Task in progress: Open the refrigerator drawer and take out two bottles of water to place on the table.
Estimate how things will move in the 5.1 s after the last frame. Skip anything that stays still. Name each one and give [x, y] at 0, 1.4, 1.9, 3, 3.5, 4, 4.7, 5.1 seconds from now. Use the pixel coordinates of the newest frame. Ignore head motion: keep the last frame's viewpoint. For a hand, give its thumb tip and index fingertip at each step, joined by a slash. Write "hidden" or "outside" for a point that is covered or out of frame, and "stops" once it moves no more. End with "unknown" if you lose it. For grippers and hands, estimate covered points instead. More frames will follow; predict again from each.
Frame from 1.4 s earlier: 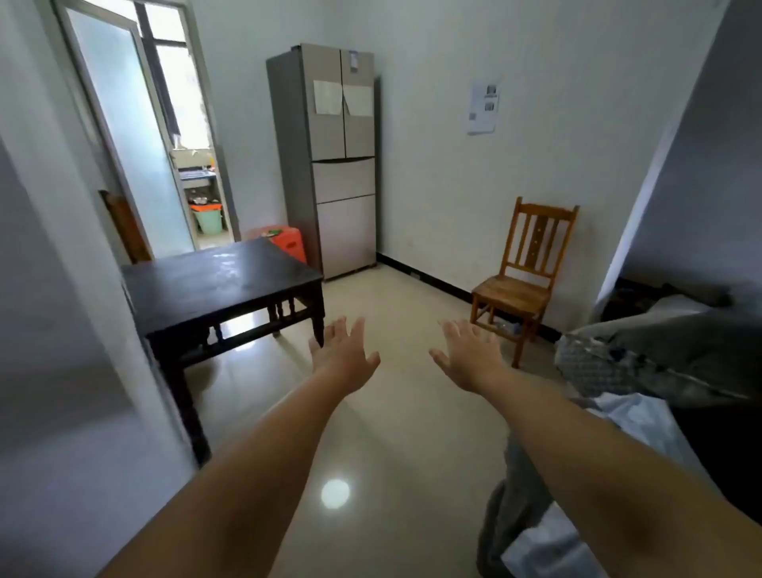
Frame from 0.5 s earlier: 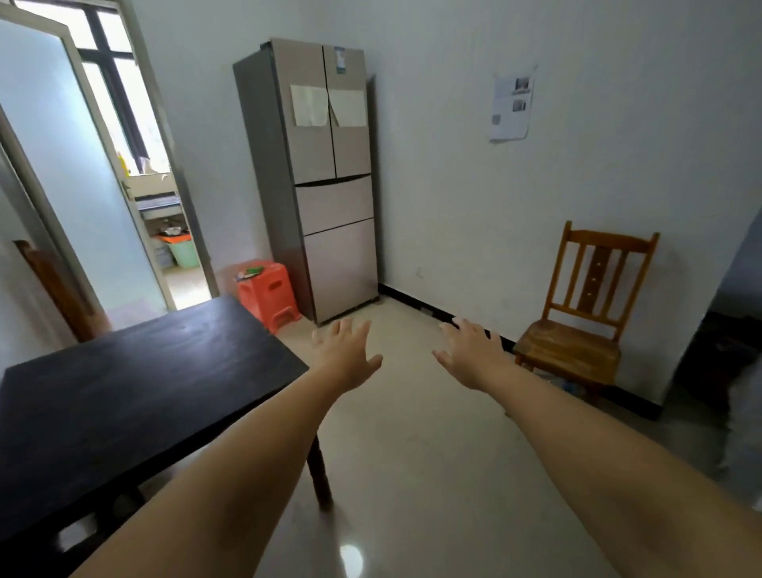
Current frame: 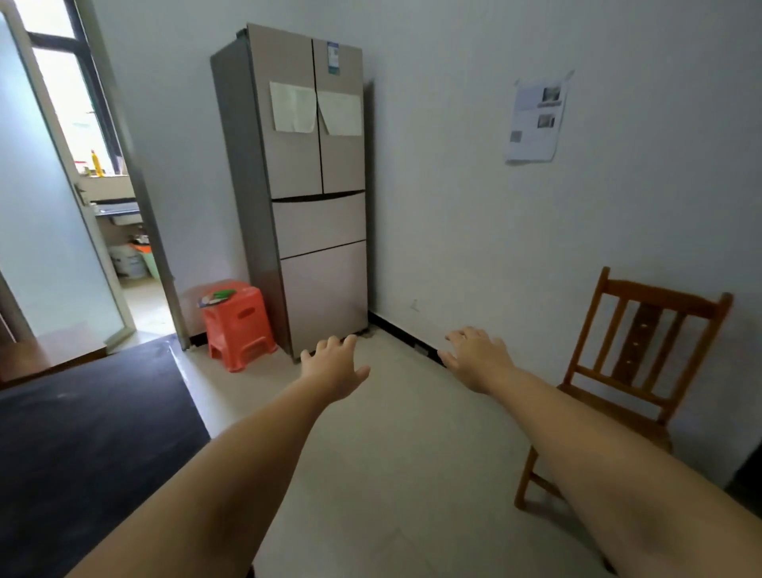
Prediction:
refrigerator middle compartment door: [320, 225] [320, 225] [320, 225] [323, 227] [335, 230] [377, 234] [396, 229] [398, 229]
left hand: [369, 365]/[354, 335] [310, 229]/[301, 227] [288, 223]/[278, 225] [289, 215]/[281, 218] [303, 202]/[308, 200] [376, 211]/[384, 201] [411, 203]/[414, 196] [413, 203]/[415, 196]
right hand: [440, 348]/[450, 339] [338, 220]/[343, 220] [306, 210]/[309, 210] [304, 213]/[301, 206] [335, 210]/[331, 211] [379, 209]/[385, 201] [421, 204]/[423, 198] [425, 204]/[425, 198]

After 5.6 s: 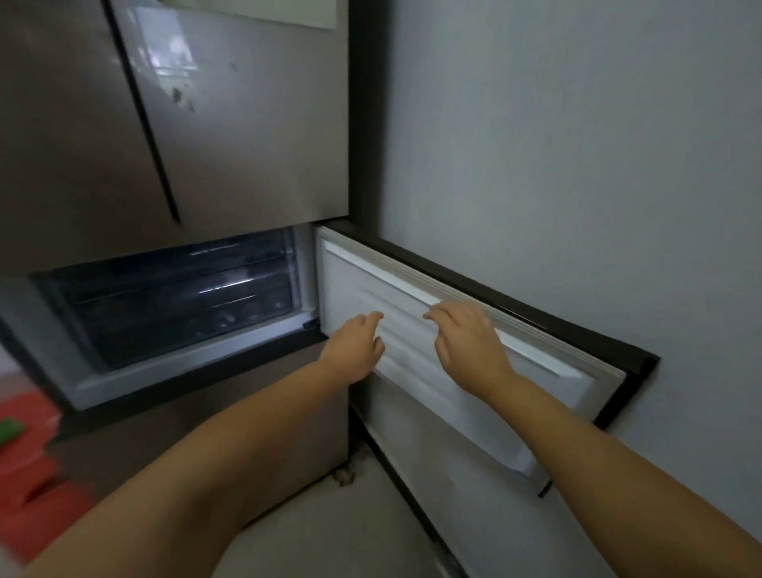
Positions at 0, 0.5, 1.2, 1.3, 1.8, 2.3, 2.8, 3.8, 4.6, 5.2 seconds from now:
clear plastic refrigerator drawer: [188, 312] [188, 312] [212, 317] [212, 322] [224, 352] [210, 368] stops
water bottle with red and white label: hidden hidden hidden hidden [147, 356] [147, 356] [147, 356] [154, 336] [317, 402] [470, 511]
water bottle with red and white label: hidden hidden hidden hidden [241, 331] [241, 331] [241, 331] [255, 318] [400, 404] outside
left hand: [377, 338]/[379, 313] [174, 331]/[180, 326] [127, 311]/[129, 298] [132, 325]/[136, 312] [148, 396]/[152, 382] [149, 425]/[155, 412] [182, 329]/[179, 332] [195, 339]/[183, 323] [348, 394]/[336, 378] [495, 539]/[498, 496]
right hand: [443, 337]/[429, 317] [280, 322]/[270, 321] [248, 281]/[241, 275] [251, 291]/[245, 281] [287, 348]/[277, 338] [308, 360]/[295, 362] [266, 302]/[271, 313] [254, 289]/[263, 315] [375, 394]/[403, 370] outside

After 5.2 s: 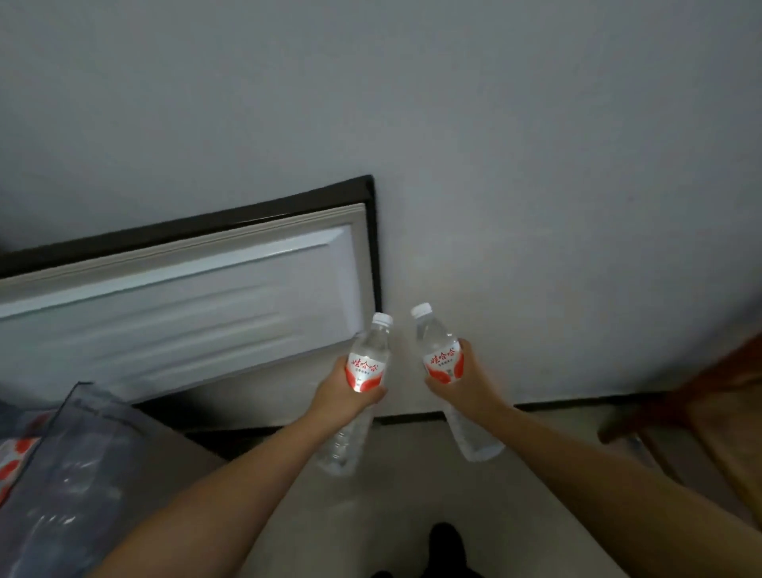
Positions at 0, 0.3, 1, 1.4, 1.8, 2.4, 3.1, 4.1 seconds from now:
water bottle with red and white label: [360, 393] [479, 390] outside outside outside hidden hidden hidden
water bottle with red and white label: [454, 384] [589, 424] outside outside hidden hidden hidden hidden
left hand: [386, 388]/[365, 362] [508, 393]/[488, 358] outside outside outside unknown
right hand: [421, 381]/[443, 343] [555, 404]/[589, 379] outside outside unknown

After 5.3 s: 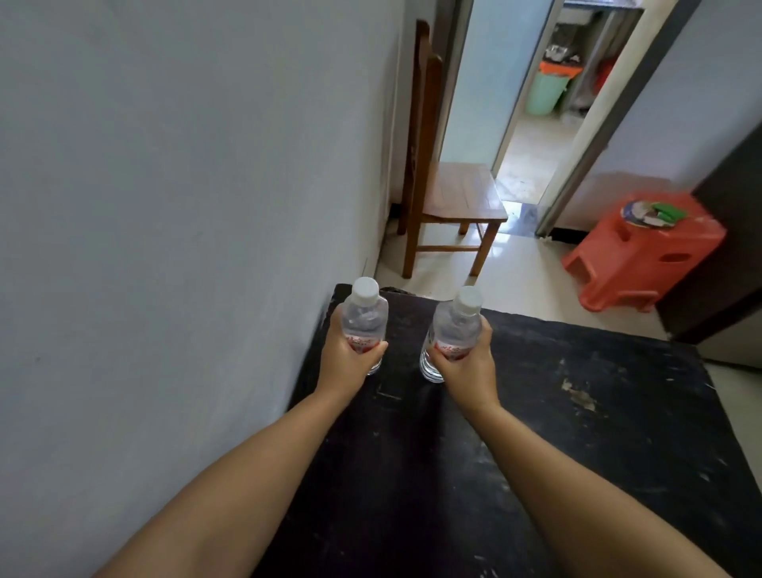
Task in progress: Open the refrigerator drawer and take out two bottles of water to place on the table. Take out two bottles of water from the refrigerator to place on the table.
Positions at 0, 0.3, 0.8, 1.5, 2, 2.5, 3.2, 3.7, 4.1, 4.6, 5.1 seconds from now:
left hand: [386, 345]/[361, 301] [377, 361]/[330, 313] [390, 521]/[331, 447] unknown
right hand: [426, 349]/[468, 309] [445, 368]/[495, 335] [496, 486]/[533, 414] unknown

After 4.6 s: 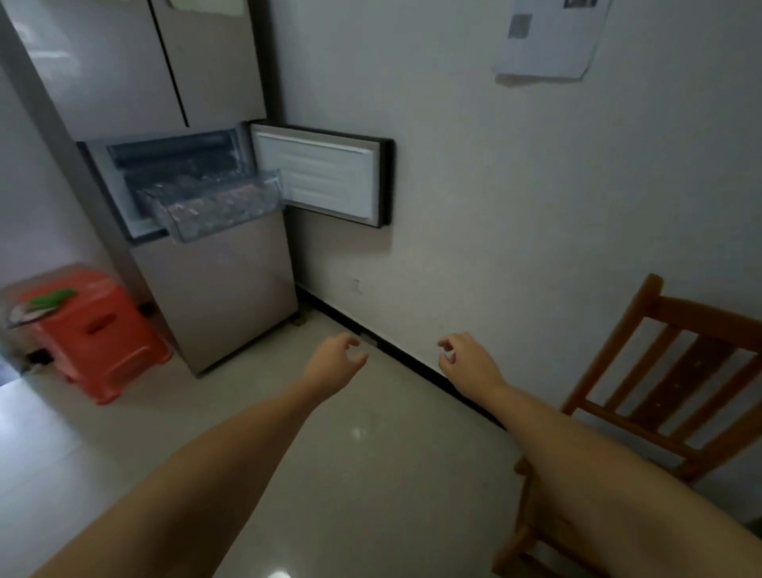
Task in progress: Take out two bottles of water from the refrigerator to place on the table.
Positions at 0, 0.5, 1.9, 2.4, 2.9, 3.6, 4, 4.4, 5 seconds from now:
water bottle with red and white label: hidden hidden [215, 176] [215, 176] [220, 191] [228, 188] [229, 191] [228, 182] [258, 164]
water bottle with blue label: hidden hidden [231, 181] [231, 181] [234, 188] [246, 188] [247, 191] [246, 174] [283, 166]
left hand: [365, 356]/[356, 346] [287, 265]/[280, 267] [229, 165]/[225, 167] [218, 170]/[209, 170] [222, 174]/[221, 178] [234, 185]/[210, 176] [235, 186]/[209, 177] [228, 167]/[228, 176] [263, 152]/[266, 165]
right hand: [442, 354]/[441, 345] [345, 260]/[344, 257] [247, 160]/[244, 158] [226, 167]/[230, 173] [221, 177]/[230, 181] [236, 188]/[249, 176] [238, 188]/[249, 185] [234, 164]/[238, 173] [271, 158]/[277, 163]

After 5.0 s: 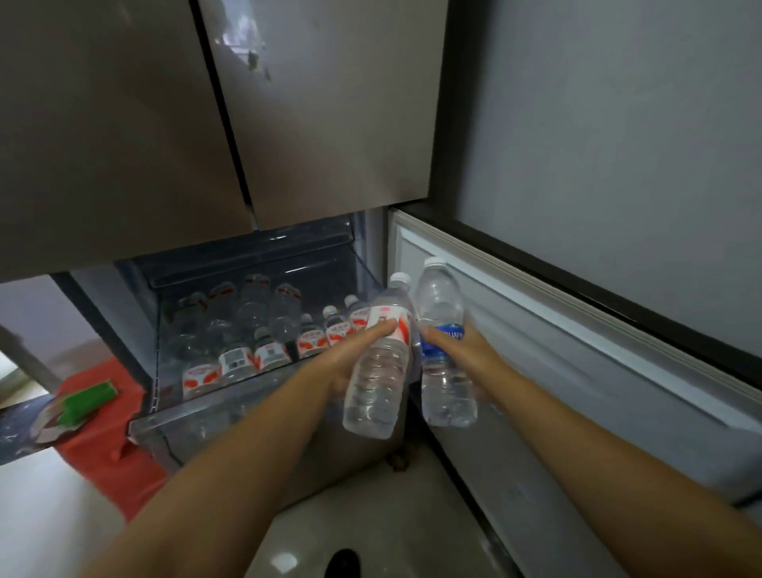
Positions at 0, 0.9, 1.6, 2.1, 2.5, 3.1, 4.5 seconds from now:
water bottle with red and white label: [381, 358] outside hidden hidden hidden hidden hidden
water bottle with blue label: [443, 343] outside hidden hidden hidden hidden hidden
left hand: [402, 329]/[402, 342] outside unknown
right hand: [418, 330]/[430, 325] outside unknown

